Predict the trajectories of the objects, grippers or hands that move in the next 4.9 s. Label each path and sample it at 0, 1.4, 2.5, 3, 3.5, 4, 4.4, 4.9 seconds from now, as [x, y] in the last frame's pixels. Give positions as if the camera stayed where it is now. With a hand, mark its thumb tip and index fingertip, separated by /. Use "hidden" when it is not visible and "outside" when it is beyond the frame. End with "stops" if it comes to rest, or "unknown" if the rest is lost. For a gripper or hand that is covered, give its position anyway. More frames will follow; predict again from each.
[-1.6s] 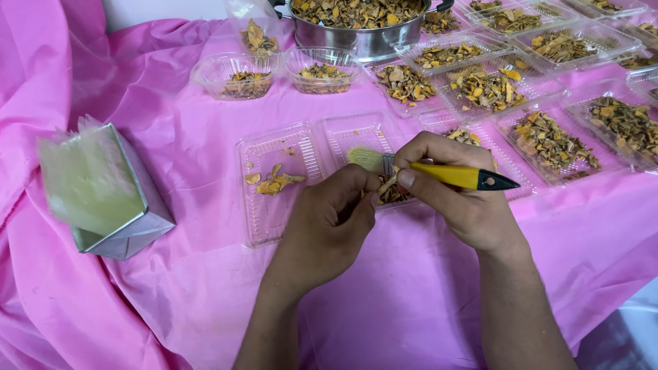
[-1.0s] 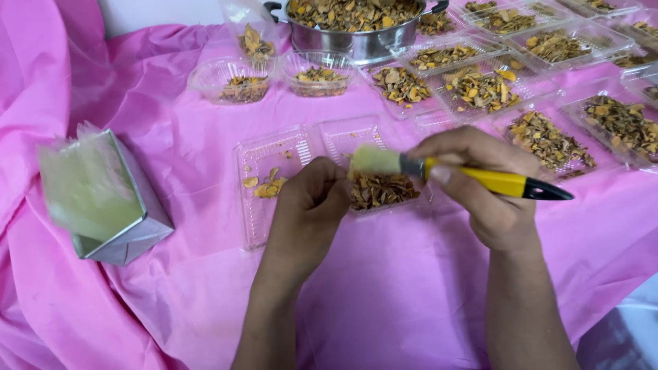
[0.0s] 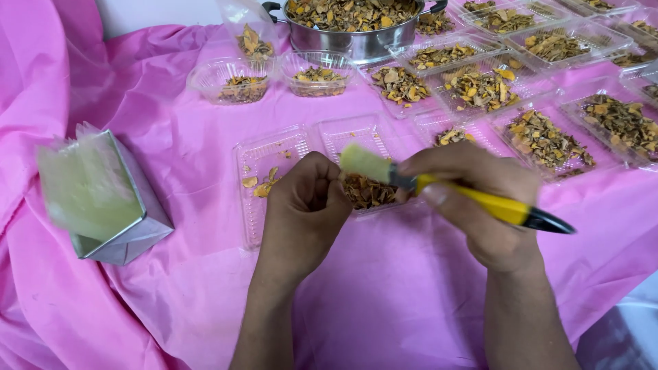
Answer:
yellow-handled paintbrush: [452, 191] [419, 146] [414, 155] [400, 171] [416, 216] [423, 174] [390, 176] [395, 170]
elongated tan dried root slice: [342, 174] hidden [284, 181] stops
small bright orange dried root slice: hidden hidden [363, 175] [356, 182] [348, 178] [340, 175] [357, 188] hidden
left hand: [336, 189]/[331, 200] [311, 177]/[313, 191] [358, 187]/[362, 185] [356, 198]/[348, 203] [339, 183]/[332, 196] [338, 185]/[330, 197] [355, 191]/[342, 207] [363, 193]/[363, 194]
right hand: [432, 184]/[415, 164] [388, 170]/[381, 169] [366, 180]/[367, 174] [369, 177]/[359, 173] [410, 208]/[386, 186] [401, 172]/[384, 161] [367, 183]/[359, 174] [373, 180]/[366, 179]

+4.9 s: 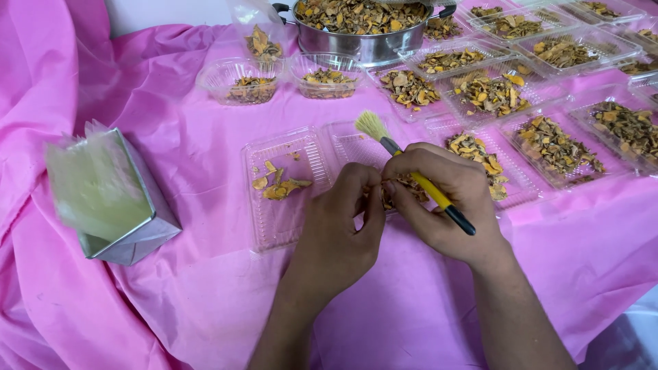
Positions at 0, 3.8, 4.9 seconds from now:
yellow-handled paintbrush: [414, 173] [486, 143] [432, 147]
left hand: [380, 195]/[380, 196] [43, 363]/[40, 369] [300, 155]/[310, 145]
right hand: [391, 182]/[385, 181] [458, 143]/[437, 141] [402, 185]/[392, 182]

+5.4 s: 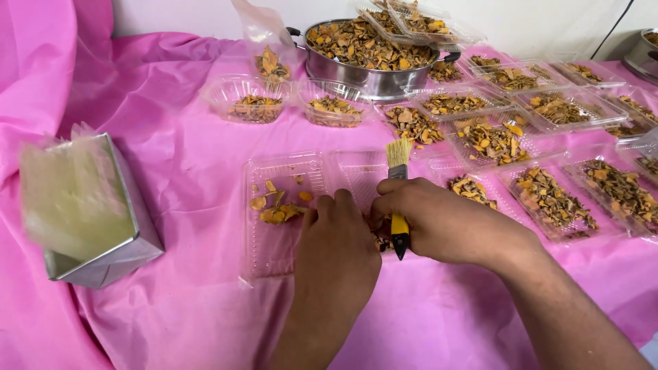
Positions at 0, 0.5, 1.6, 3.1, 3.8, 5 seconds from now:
yellow-handled paintbrush: [399, 199] [409, 203] [466, 190] [415, 180] [442, 181] [469, 204]
left hand: [350, 233]/[354, 230] [357, 223]/[350, 223] [373, 227]/[371, 209] [379, 218]/[379, 224] [387, 220]/[383, 233] [380, 199]/[387, 208]
right hand: [400, 236]/[387, 242] [418, 237]/[389, 244] [466, 224]/[419, 210] [403, 216]/[383, 210] [420, 214]/[390, 193] [412, 205]/[413, 200]

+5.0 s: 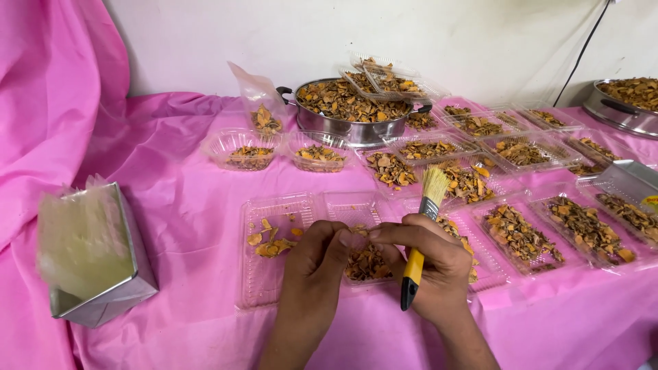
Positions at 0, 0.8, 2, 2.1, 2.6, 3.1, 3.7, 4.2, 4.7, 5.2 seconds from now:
yellow-handled paintbrush: [422, 238] [441, 281] [394, 251] [402, 250] [467, 255] [417, 290] [457, 237] [422, 243] [432, 234] [422, 244]
thin brown dried root sliver: [360, 231] [355, 235] [353, 241] [360, 247] [345, 228] [341, 222] [276, 224] hidden hidden hidden
broad tan-orange dried root slice: hidden hidden hidden hidden hidden hidden [382, 270] [382, 270] [384, 237] [384, 256]
left hand: [350, 236]/[357, 244] [347, 240]/[349, 252] [348, 246]/[348, 261] [349, 244]/[351, 252] [337, 242]/[342, 250] [332, 234]/[342, 242] [283, 228]/[284, 243] [349, 271]/[343, 280] [369, 234]/[375, 249] [366, 265]/[366, 276]
right hand: [375, 241]/[374, 236] [446, 286]/[418, 250] [373, 251]/[361, 241] [379, 250]/[368, 243] [455, 240]/[450, 224] [414, 273]/[396, 264] [441, 223]/[424, 220] [392, 266]/[384, 266] [397, 240]/[396, 242] [396, 255]/[391, 259]

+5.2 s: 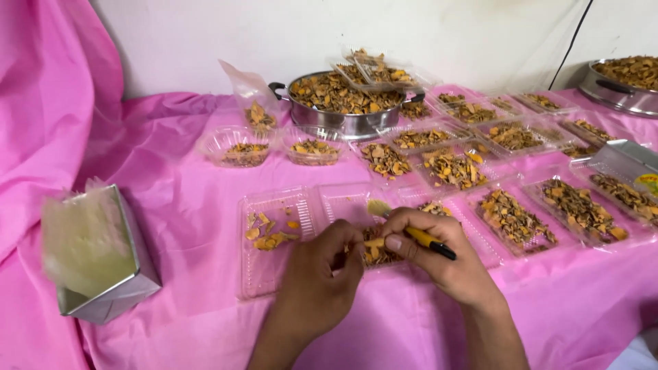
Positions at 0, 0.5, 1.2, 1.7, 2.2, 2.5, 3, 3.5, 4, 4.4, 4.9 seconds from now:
yellow-handled paintbrush: [410, 230] [438, 259] [430, 242] [439, 216] [394, 234] [398, 237] [417, 231] [451, 266] [451, 236] [441, 221] [391, 224]
broad tan-orange dried root slice: [374, 244] hidden hidden [348, 230] [356, 244] [366, 240] [360, 244] [358, 242] [356, 241] [314, 224] [302, 228]
left hand: [358, 253]/[358, 264] [346, 249]/[338, 261] [338, 247]/[330, 260] [336, 248]/[331, 262] [345, 250]/[341, 266] [354, 254]/[357, 260] [351, 260]/[342, 264] [343, 258]/[338, 263] [351, 267]/[349, 264] [310, 246]/[307, 250] [287, 240]/[290, 250]
right hand: [386, 242]/[381, 247] [435, 253]/[416, 235] [424, 227]/[408, 231] [424, 207]/[412, 208] [374, 244]/[367, 238] [376, 245]/[379, 254] [399, 233]/[390, 231] [439, 253]/[419, 237] [432, 229]/[412, 222] [420, 215]/[406, 213] [368, 251]/[348, 239]

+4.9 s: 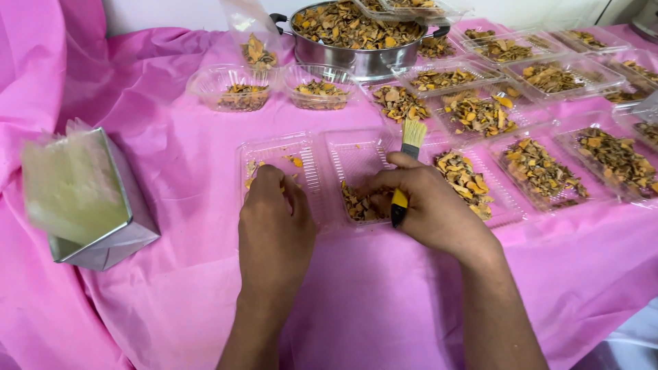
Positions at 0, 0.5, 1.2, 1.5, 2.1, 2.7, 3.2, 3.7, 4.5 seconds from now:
yellow-handled paintbrush: [405, 174] [419, 168] [409, 173] [410, 174] [408, 174] [415, 184] [456, 199] [470, 203] [405, 187]
broad tan-orange dried root slice: [303, 177] [290, 181] stops
gray-brown dried root slice: hidden hidden hidden hidden [360, 187] [369, 195] [347, 185] [344, 183] [356, 189]
left hand: [287, 190]/[291, 201] [340, 196]/[338, 210] [353, 204]/[359, 204] [359, 207]/[362, 207] [352, 205]/[351, 210] [361, 212]/[360, 213] [341, 202]/[340, 211] [338, 200]/[338, 203] [350, 204]/[351, 203]
right hand: [378, 204]/[356, 191] [379, 188]/[380, 185] [376, 192]/[366, 185] [373, 189]/[366, 184] [369, 188]/[363, 178] [384, 185]/[371, 174] [454, 175]/[419, 188] [468, 185]/[426, 178] [373, 192]/[368, 189]

